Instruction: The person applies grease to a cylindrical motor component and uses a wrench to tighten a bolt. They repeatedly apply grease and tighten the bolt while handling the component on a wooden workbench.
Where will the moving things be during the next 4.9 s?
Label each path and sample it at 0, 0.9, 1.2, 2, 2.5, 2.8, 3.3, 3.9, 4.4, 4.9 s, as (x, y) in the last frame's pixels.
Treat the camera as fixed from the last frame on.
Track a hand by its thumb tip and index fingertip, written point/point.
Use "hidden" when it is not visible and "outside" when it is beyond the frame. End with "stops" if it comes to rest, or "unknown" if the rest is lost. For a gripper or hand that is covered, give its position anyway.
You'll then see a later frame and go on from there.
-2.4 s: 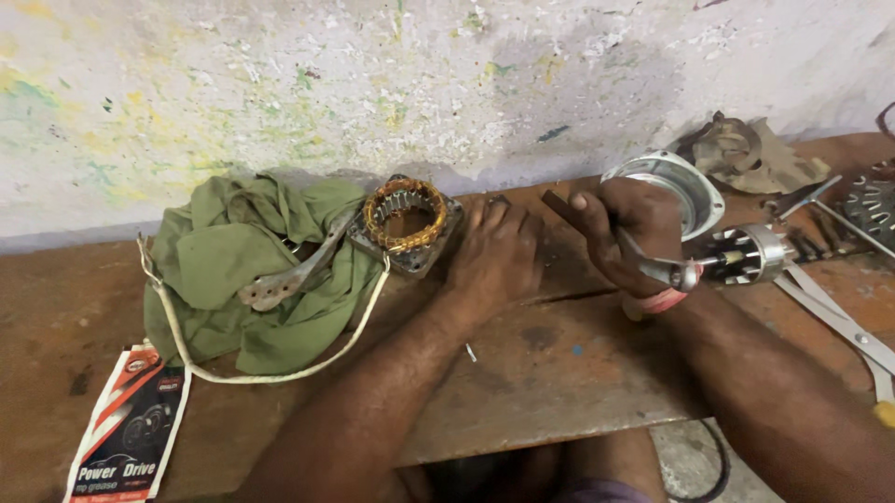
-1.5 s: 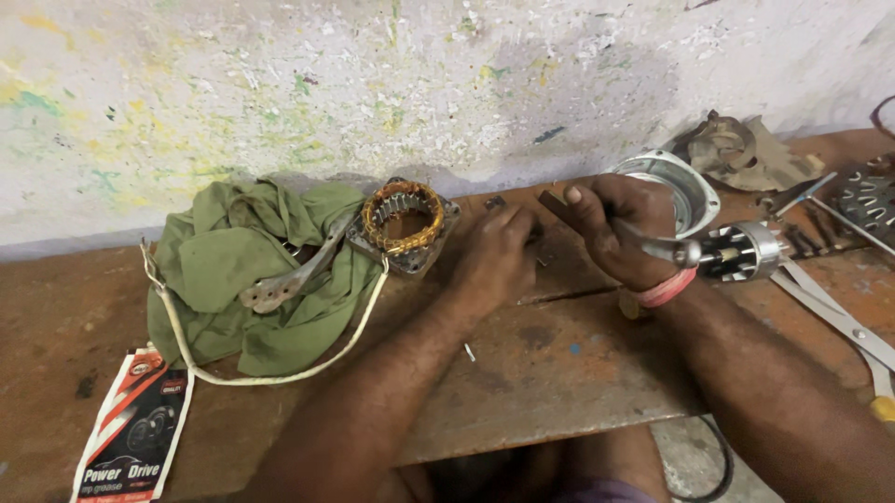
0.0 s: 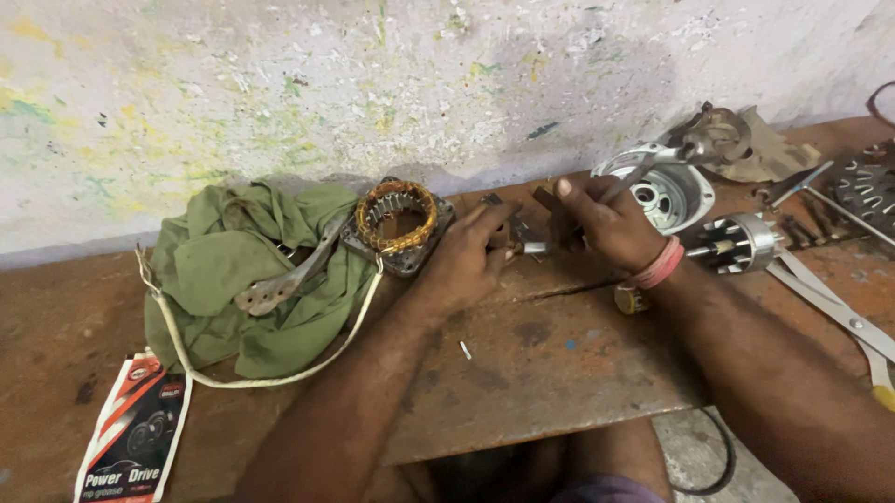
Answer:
silver offset ring wrench: (557, 246) (533, 248) (566, 286) (546, 305) stops
left hand: (505, 251)/(516, 200) (506, 250)/(510, 210) (503, 244)/(503, 205) (510, 243)/(505, 206) (506, 217)/(504, 207) (509, 220)/(509, 210) (511, 219)/(509, 209) (518, 232)/(503, 182) (379, 166)/(373, 138) (465, 210)/(462, 176)
right hand: (564, 183)/(558, 222) (529, 235)/(532, 236) (528, 267)/(519, 258) (562, 286)/(541, 251) (528, 250)/(518, 220) (529, 249)/(517, 217) (531, 249)/(517, 220) (529, 248)/(525, 225) (532, 246)/(532, 228) (571, 205)/(581, 196)

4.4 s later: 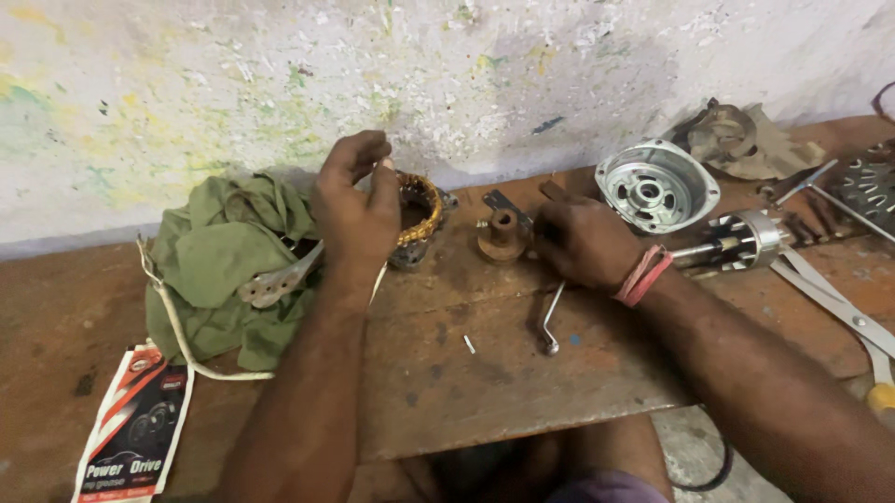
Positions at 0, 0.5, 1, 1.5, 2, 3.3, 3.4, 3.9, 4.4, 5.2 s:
left hand: (382, 161)/(376, 132) (469, 206)/(467, 171) (479, 235)/(483, 215) (461, 233)/(478, 206) (461, 239)/(478, 220) (468, 227)/(484, 199) (465, 229)/(482, 212) (464, 230)/(482, 213) (466, 236)/(483, 208) (550, 243)/(553, 197)
right hand: (535, 242)/(535, 225) (575, 202)/(585, 193) (530, 260)/(520, 247) (534, 263)/(519, 245) (535, 264)/(518, 244) (536, 264)/(523, 243) (540, 264)/(522, 241) (542, 267)/(527, 246) (542, 264)/(531, 246) (681, 151)/(692, 132)

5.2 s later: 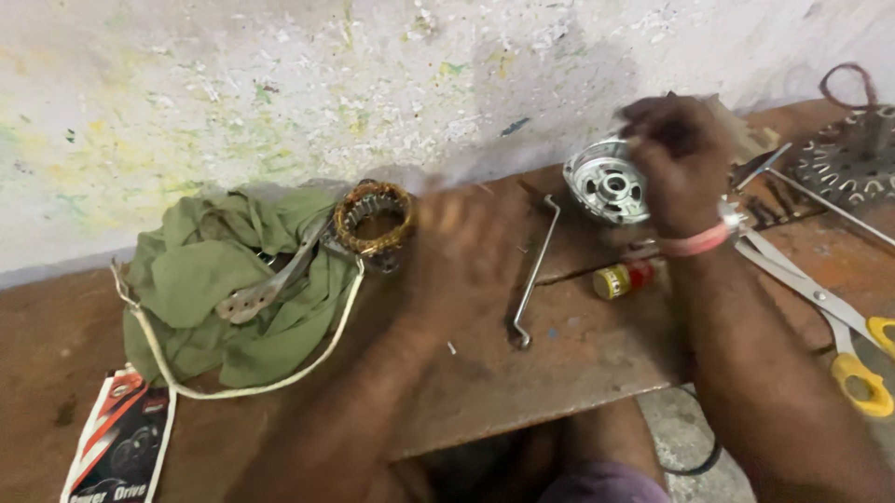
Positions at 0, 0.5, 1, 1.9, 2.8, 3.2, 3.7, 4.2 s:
yellow and red lubricant bottle: (625, 278) (637, 272) (456, 163) (465, 160) (473, 166) stops
small metal bolt: hidden (625, 135) (535, 197) (521, 218) (519, 220) (519, 219) stops
left hand: (516, 240)/(515, 195) (628, 305)/(616, 264) (465, 185)/(453, 144) (481, 174)/(459, 137) (486, 177)/(466, 142) (488, 176)/(467, 141) (492, 178)/(467, 141) (483, 178)/(459, 142)
right hand: (631, 144)/(640, 125) (616, 144)/(643, 132) (543, 203)/(536, 188) (530, 224)/(529, 204) (527, 228)/(529, 212) (526, 226)/(529, 214) stops

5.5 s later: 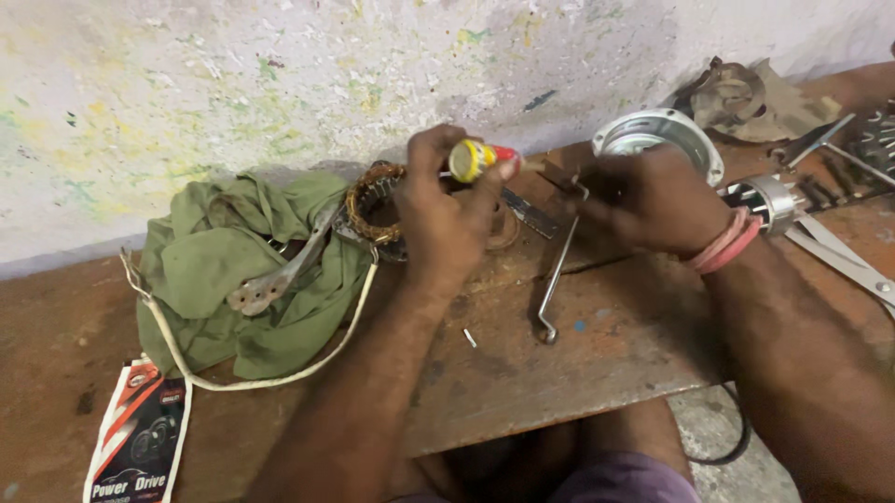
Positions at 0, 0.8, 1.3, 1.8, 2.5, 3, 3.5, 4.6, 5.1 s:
rusty cylindrical flanged hub: (503, 228) (504, 228) (504, 205) (496, 193) stops
yellow and red lubricant bottle: (484, 161) (594, 161) (630, 101) (563, 116) (546, 131) (542, 133) (546, 132) (559, 114) (630, 146)
left hand: (500, 165)/(465, 139) (489, 230)/(498, 185) (506, 217)/(501, 181) (506, 203)/(482, 175) (504, 207)/(481, 181) stops
right hand: (581, 205)/(585, 187) (579, 183)/(584, 145) (609, 135)/(612, 82) (554, 154)/(558, 98) (529, 154)/(538, 130) (523, 160)/(534, 140) (527, 159)/(536, 142) (545, 130)/(548, 110) (600, 167)/(606, 141)

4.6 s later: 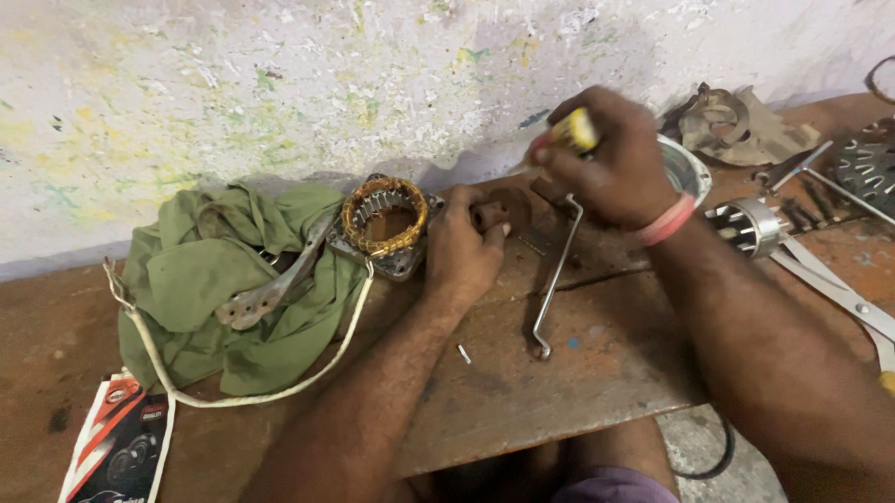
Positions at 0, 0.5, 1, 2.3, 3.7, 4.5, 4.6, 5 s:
yellow and red lubricant bottle: (565, 137) (632, 171) hidden hidden (630, 252) stops
small metal bolt: (575, 260) (575, 260) hidden (507, 211) hidden hidden hidden hidden
right hand: (548, 151)/(552, 131) (600, 190)/(606, 164) (582, 272)/(577, 237) (521, 214)/(515, 201) (525, 224)/(505, 199) (529, 219)/(520, 198) (527, 218)/(521, 199) (521, 220)/(512, 203)

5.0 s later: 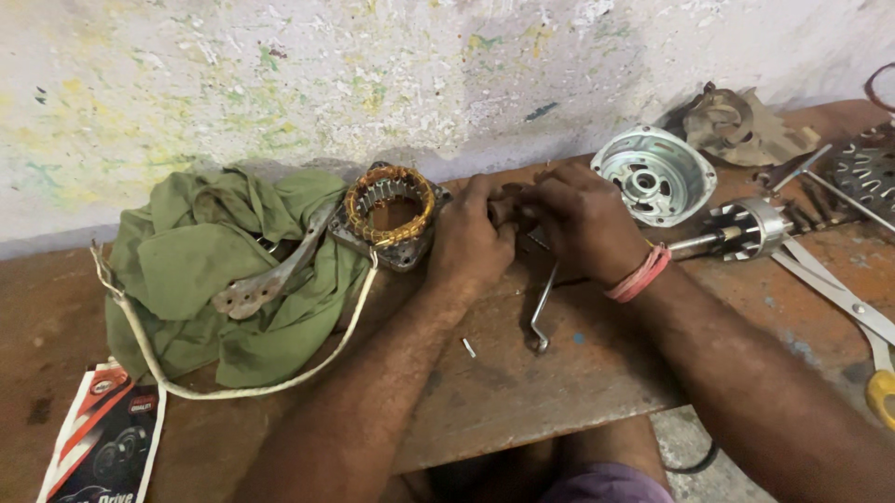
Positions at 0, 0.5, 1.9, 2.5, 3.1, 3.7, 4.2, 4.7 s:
rusty cylindrical flanged hub: (506, 208) (511, 210) (512, 209) (512, 209) (512, 226) stops
left hand: (510, 222)/(493, 192) (509, 226)/(496, 197) (511, 225)/(497, 197) (511, 218)/(500, 191) (511, 202)/(509, 180) stops
right hand: (534, 214)/(526, 196) (533, 200)/(542, 190) (532, 201)/(542, 192) (539, 206)/(535, 192) (554, 214)/(552, 206) (544, 224)/(546, 218) (537, 216)/(556, 212) (536, 201)/(545, 198)

